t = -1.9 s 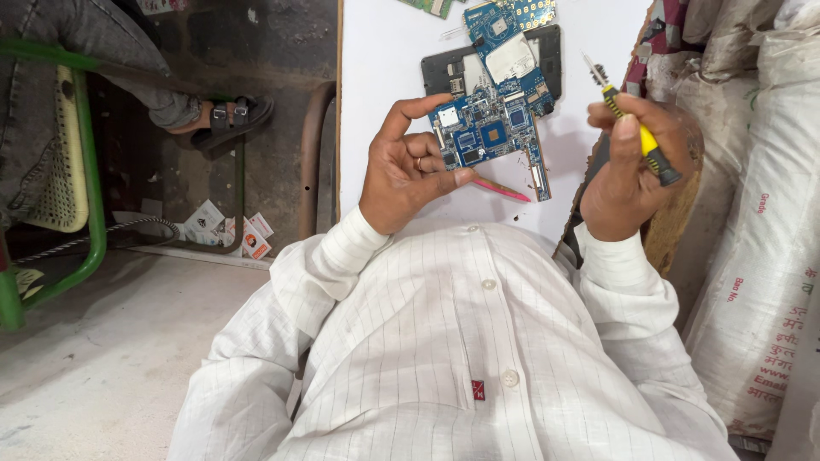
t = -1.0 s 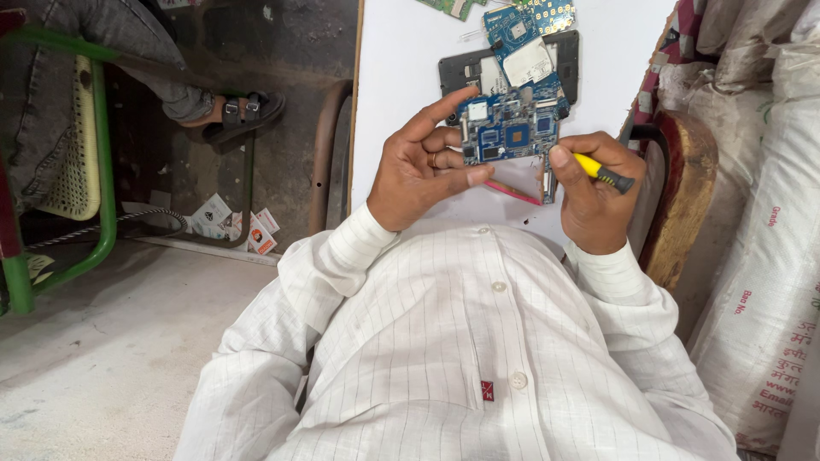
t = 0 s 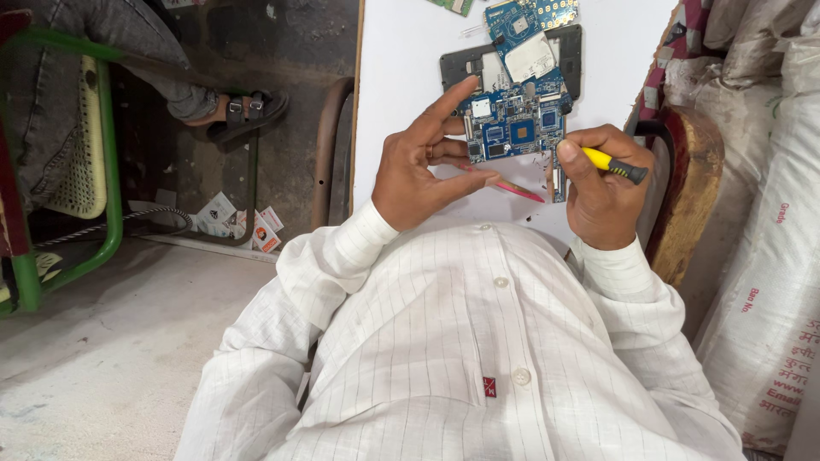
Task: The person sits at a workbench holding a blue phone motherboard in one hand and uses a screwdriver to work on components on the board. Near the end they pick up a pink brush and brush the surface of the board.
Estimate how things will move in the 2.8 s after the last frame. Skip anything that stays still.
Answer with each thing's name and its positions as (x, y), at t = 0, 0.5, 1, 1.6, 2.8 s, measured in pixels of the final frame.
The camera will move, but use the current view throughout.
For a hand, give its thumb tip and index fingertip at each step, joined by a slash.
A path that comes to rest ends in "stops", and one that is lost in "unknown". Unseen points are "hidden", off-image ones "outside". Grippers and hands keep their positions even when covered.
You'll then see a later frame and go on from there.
blue phone motherboard with long narrow arm: (520, 129) (515, 128) (521, 140) (520, 136) (516, 148)
yellow and black screwdriver: (592, 156) (570, 190) (544, 197) (550, 201) (609, 139)
left hand: (495, 179)/(469, 78) (492, 171)/(471, 89) (496, 181)/(482, 98) (494, 180)/(477, 93) (487, 186)/(476, 106)
right hand: (567, 149)/(565, 150) (555, 183)/(561, 158) (527, 190)/(529, 173) (537, 192)/(532, 181) (595, 142)/(586, 121)

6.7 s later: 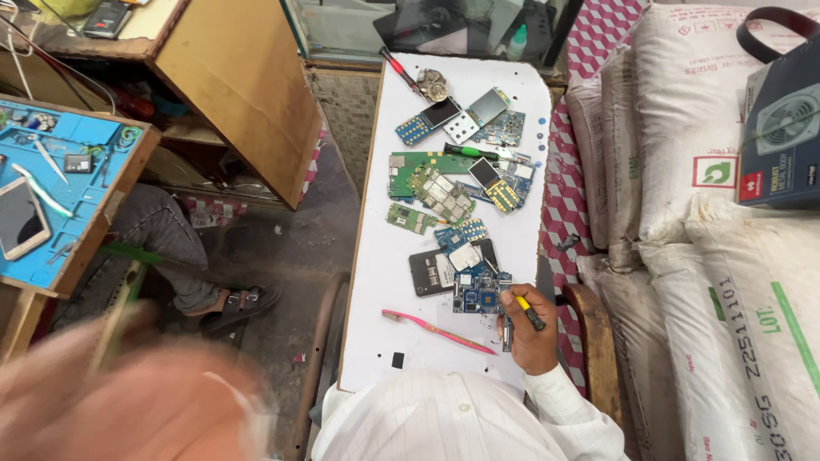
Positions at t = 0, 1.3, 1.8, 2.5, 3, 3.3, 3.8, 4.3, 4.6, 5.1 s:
blue phone motherboard with long narrow arm: (486, 297) (473, 308) (473, 304) (478, 309) (471, 306) (465, 300) (466, 301) (471, 309) stops
yellow and black screwdriver: (519, 300) (509, 308) (515, 310) (519, 312) (514, 308) (524, 297) (508, 323) (496, 332) (497, 330) (503, 330)
left hand: (221, 439)/(31, 428) (439, 301)/(445, 304) (442, 309)/(438, 275) (465, 341)/(445, 276) (463, 339)/(441, 281) (455, 329)/(435, 275) (454, 328)/(438, 273) (459, 337)/(448, 278) stops
right hand: (506, 295)/(504, 299) (497, 307)/(494, 309) (502, 304)/(499, 314) (504, 307)/(503, 318) (502, 306)/(494, 308) (542, 302)/(513, 281) (493, 328)/(492, 313) (482, 336)/(478, 322) (484, 333)/(482, 321) (491, 329)/(487, 318)

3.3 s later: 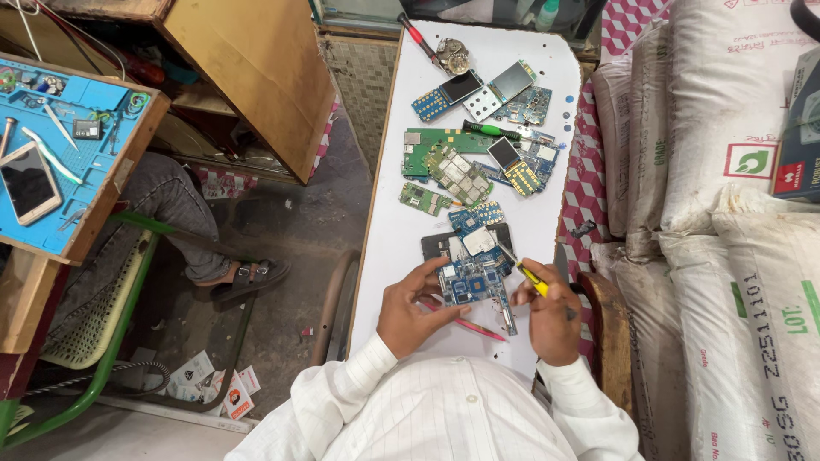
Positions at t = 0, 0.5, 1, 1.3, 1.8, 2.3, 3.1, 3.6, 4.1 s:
yellow and black screwdriver: (537, 283) (518, 308) (505, 317) (506, 315) (513, 316) (510, 321) (544, 304) (541, 294) (526, 310)
left hand: (463, 312)/(446, 256) (463, 311)/(449, 254) (468, 320)/(460, 261) (469, 321)/(459, 260) (467, 323)/(460, 261) (466, 322)/(460, 263) (458, 311)/(442, 253) (455, 309)/(439, 251) (432, 273)/(442, 261)
right hand: (555, 289)/(526, 266) (503, 313)/(503, 297) (491, 320)/(487, 306) (493, 317)/(492, 305) (501, 314)/(498, 302) (494, 319)/(494, 306) (531, 297)/(529, 287) (530, 290)/(520, 282) (505, 301)/(501, 306)

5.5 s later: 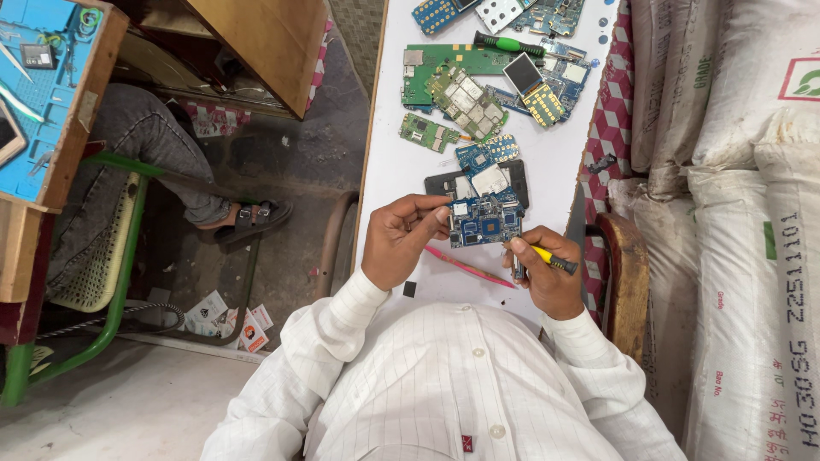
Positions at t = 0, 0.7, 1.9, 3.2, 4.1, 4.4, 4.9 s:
blue phone motherboard with long narrow arm: (488, 224) (500, 230) (492, 237) (481, 249) (487, 239) (486, 241) (494, 264)
left hand: (442, 213)/(449, 201) (457, 235)/(458, 221) (473, 265)/(456, 210) (463, 273)/(464, 224) (465, 262)/(451, 204) (465, 266)/(453, 212) (471, 286)/(465, 231)
right hand: (517, 241)/(511, 251) (526, 243)/(520, 246) (527, 252)/(519, 252) (516, 264)/(510, 264) (514, 260)/(510, 263) (517, 261)/(513, 265) (524, 258)/(520, 235)

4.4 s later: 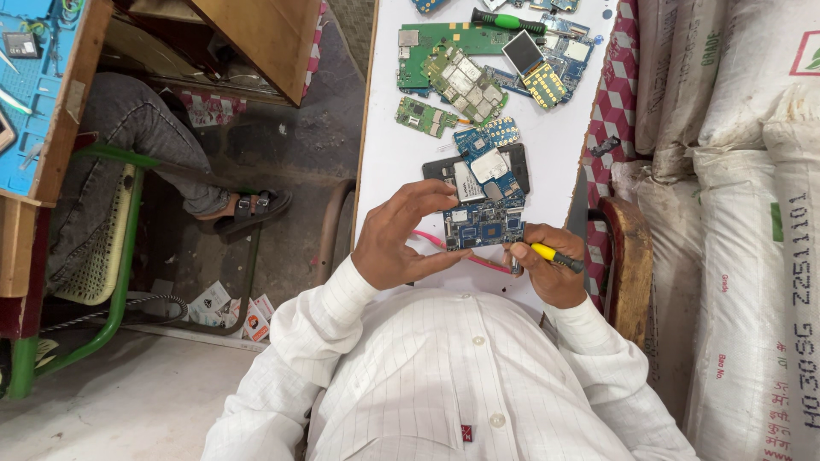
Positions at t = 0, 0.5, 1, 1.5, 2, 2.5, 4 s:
blue phone motherboard with long narrow arm: (487, 228) (495, 251) (494, 253) (492, 258) (489, 249) (483, 229) (487, 221)
yellow and black screwdriver: (541, 250) (541, 235) (541, 236) (537, 241) (533, 235) (536, 243) (544, 246)
left hand: (465, 253)/(452, 198) (471, 273)/(465, 218) (472, 276)/(471, 218) (471, 281)/(469, 226) (471, 275)/(464, 221) (467, 256)/(456, 198) (469, 251)/(449, 188)
right hand: (518, 247)/(515, 252) (526, 244)/(522, 221) (519, 245)/(520, 220) (513, 247)/(514, 227) (519, 247)/(513, 220) (517, 243)/(510, 240) (524, 241)/(513, 245)

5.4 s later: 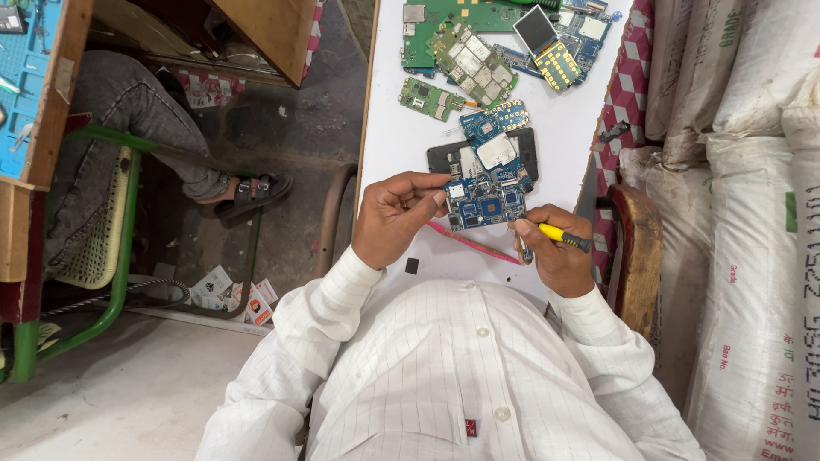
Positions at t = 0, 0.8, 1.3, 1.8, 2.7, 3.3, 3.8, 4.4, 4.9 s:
blue phone motherboard with long narrow arm: (489, 205) (487, 203) (483, 202) (486, 205) (486, 204) (491, 210) (470, 187) (480, 200) (484, 203)
yellow and black screwdriver: (547, 230) (547, 227) (566, 248) (531, 248) (549, 245) (517, 253) (575, 225) (550, 227) (560, 234)
left hand: (439, 196)/(448, 179) (467, 241)/(447, 175) (465, 238)/(439, 182) (469, 245)/(446, 185) (466, 240)/(444, 181) (469, 248)/(451, 186) (457, 227)/(425, 173) (462, 239)/(435, 182) (465, 241)/(441, 181)
right hand: (522, 224)/(515, 229) (525, 217)/(515, 226) (551, 235)/(550, 211) (517, 239)/(512, 224) (532, 231)/(538, 213) (503, 246)/(500, 237) (562, 215)/(560, 209) (534, 225)/(535, 208) (541, 226)/(543, 212)

